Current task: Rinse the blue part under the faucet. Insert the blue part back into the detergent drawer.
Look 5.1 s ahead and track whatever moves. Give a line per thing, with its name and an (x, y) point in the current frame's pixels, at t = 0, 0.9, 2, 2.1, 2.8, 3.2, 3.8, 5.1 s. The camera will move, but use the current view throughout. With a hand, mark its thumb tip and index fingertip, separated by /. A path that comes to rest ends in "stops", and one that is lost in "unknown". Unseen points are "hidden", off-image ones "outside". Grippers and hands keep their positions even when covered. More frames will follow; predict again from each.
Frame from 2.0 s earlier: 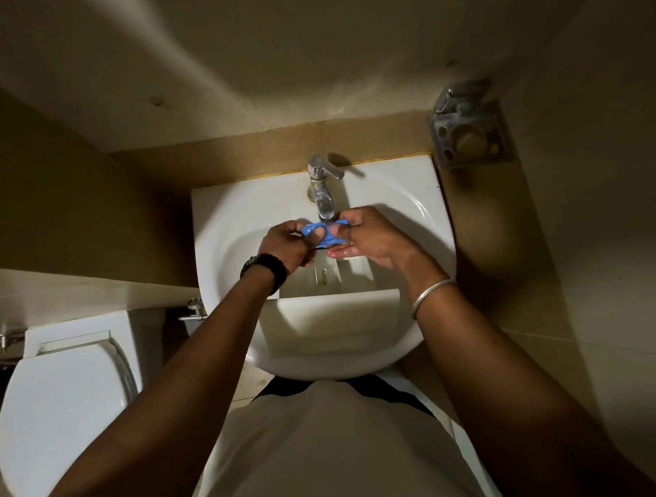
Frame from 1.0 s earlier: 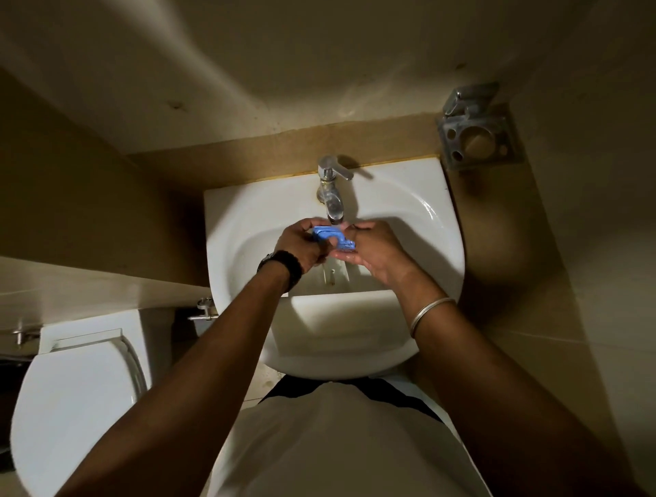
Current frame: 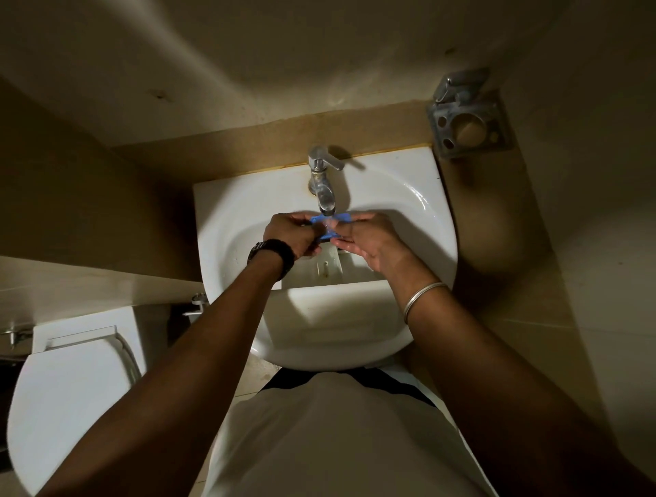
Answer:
blue plastic insert: (329, 225) (337, 234) (337, 225) (339, 226) (345, 223) (354, 222) (367, 227) (390, 262)
left hand: (322, 226)/(321, 225) (334, 250)/(329, 240) (320, 221)/(317, 214) (323, 219)/(319, 213) (333, 234)/(325, 230) (311, 179)/(302, 187) (343, 160)/(313, 163) (292, 275)/(295, 295)
right hand: (329, 226)/(334, 223) (345, 231)/(341, 220) (347, 224)/(345, 212) (347, 223)/(348, 214) (325, 229)/(333, 216) (349, 248)/(352, 187) (356, 247)/(375, 187) (368, 266)/(385, 252)

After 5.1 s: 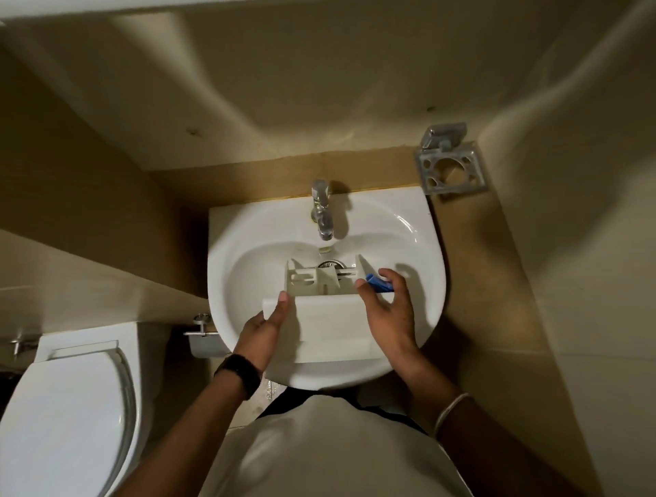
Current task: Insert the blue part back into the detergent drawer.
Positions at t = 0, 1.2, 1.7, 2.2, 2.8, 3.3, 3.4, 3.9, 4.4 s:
blue plastic insert: (379, 284) (397, 299) (386, 305) (395, 305) (374, 306) (324, 209) (306, 198) (307, 208) (315, 215)
white detergent drawer: (328, 305) (320, 324) (318, 332) (316, 300) (306, 303) (295, 283) (302, 279) (304, 281) (309, 285)
left hand: (289, 287)/(291, 311) (254, 310)/(267, 344) (246, 309)/(269, 327) (214, 318)/(250, 295) (236, 359)/(255, 313) (242, 390)/(216, 285) (254, 391)/(217, 284) (250, 396)/(218, 291) (255, 379)/(222, 292)
right hand: (359, 286)/(375, 275) (371, 301)/(384, 294) (360, 304)/(373, 299) (369, 316)/(381, 300) (387, 299)/(372, 291) (321, 188)/(318, 220) (304, 176)/(307, 219) (311, 192)/(324, 163) (327, 196)/(320, 177)

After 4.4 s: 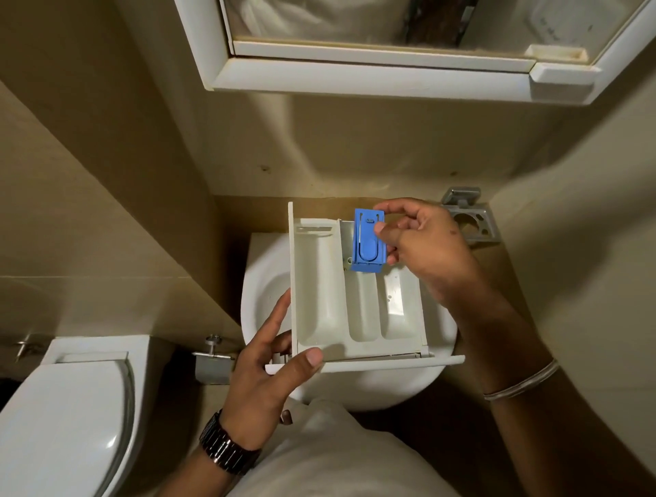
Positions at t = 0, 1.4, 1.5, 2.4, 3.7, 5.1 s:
blue plastic insert: (368, 240) (356, 250) (355, 252) (360, 253) (368, 258) (366, 278)
white detergent drawer: (359, 295) (355, 298) (355, 298) (362, 299) (367, 303) (364, 319)
left hand: (321, 358)/(291, 291) (325, 371)/(287, 294) (318, 366)/(284, 294) (326, 366)/(299, 299) (298, 324)/(306, 297) (304, 291)/(317, 298)
right hand: (380, 226)/(376, 211) (367, 232)/(362, 213) (364, 236)/(362, 213) (350, 275)/(347, 217) (425, 338)/(397, 310) (416, 300)/(412, 321)

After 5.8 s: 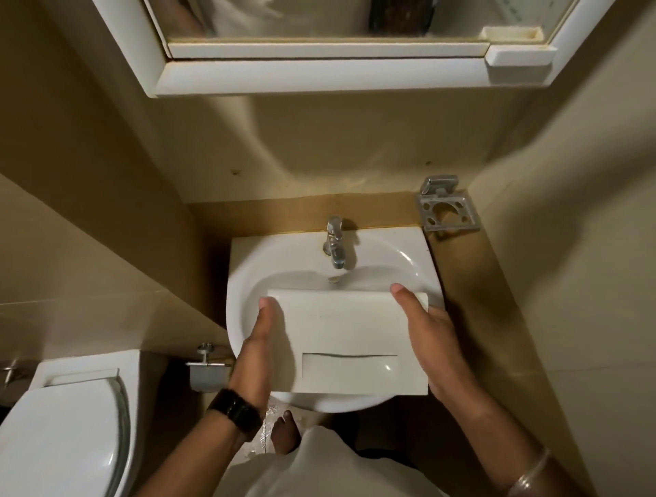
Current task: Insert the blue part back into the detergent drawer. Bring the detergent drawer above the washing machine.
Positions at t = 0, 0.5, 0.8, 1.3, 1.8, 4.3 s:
blue plastic insert: (339, 278) (336, 278) (334, 278) (293, 272) (102, 368) hidden
white detergent drawer: (346, 340) (345, 341) (341, 317) (308, 312) (173, 390) hidden
left hand: (265, 290)/(287, 293) (258, 289)/(280, 301) (244, 300)/(279, 300) (240, 344)/(245, 324) outside/(27, 442) unknown
right hand: (393, 287)/(384, 307) (388, 283)/(382, 308) (393, 286)/(383, 281) (363, 317)/(359, 274) (247, 402)/(230, 342) unknown

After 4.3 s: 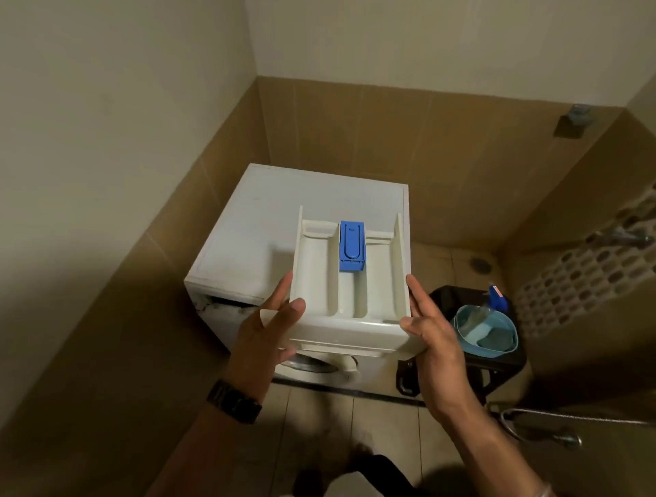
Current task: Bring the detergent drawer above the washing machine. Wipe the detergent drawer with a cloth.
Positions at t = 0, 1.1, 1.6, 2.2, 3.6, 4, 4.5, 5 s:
blue plastic insert: (352, 246) (332, 204) (333, 214) (332, 211) hidden hidden hidden (333, 211)
white detergent drawer: (351, 284) (328, 224) (328, 232) (327, 231) (331, 236) stops
green cloth: (497, 339) (497, 339) (497, 339) (497, 339) hidden hidden (508, 322) (559, 241)
left hand: (302, 300)/(292, 274) (304, 209)/(298, 200) (302, 213)/(298, 210) (301, 209)/(297, 207) (500, 321)/(503, 316) (498, 321)/(496, 320) (510, 307)/(507, 312) (505, 253)/(507, 255)
right hand: (408, 325)/(407, 276) (352, 230)/(361, 213) (350, 237)/(360, 226) (349, 225)/(366, 215) (492, 332)/(495, 326) (486, 333)/(493, 327) (510, 317)/(517, 321) (566, 243)/(560, 243)

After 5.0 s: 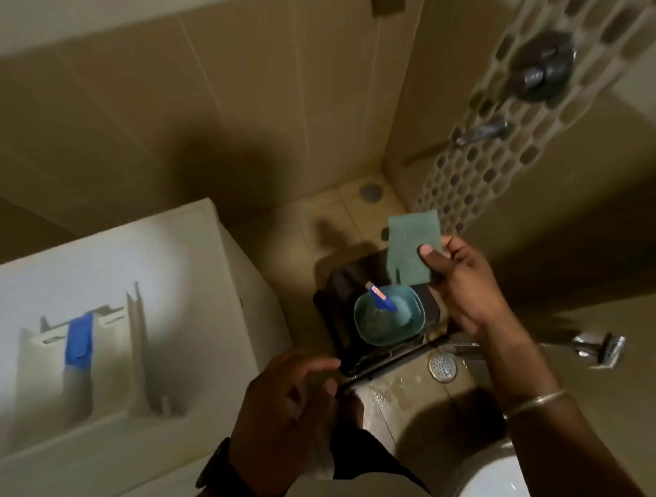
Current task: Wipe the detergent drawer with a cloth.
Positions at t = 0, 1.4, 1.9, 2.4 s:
green cloth: (414, 247) outside outside outside
left hand: (332, 376)/(341, 360) outside outside outside
right hand: (423, 250)/(417, 246) outside outside outside

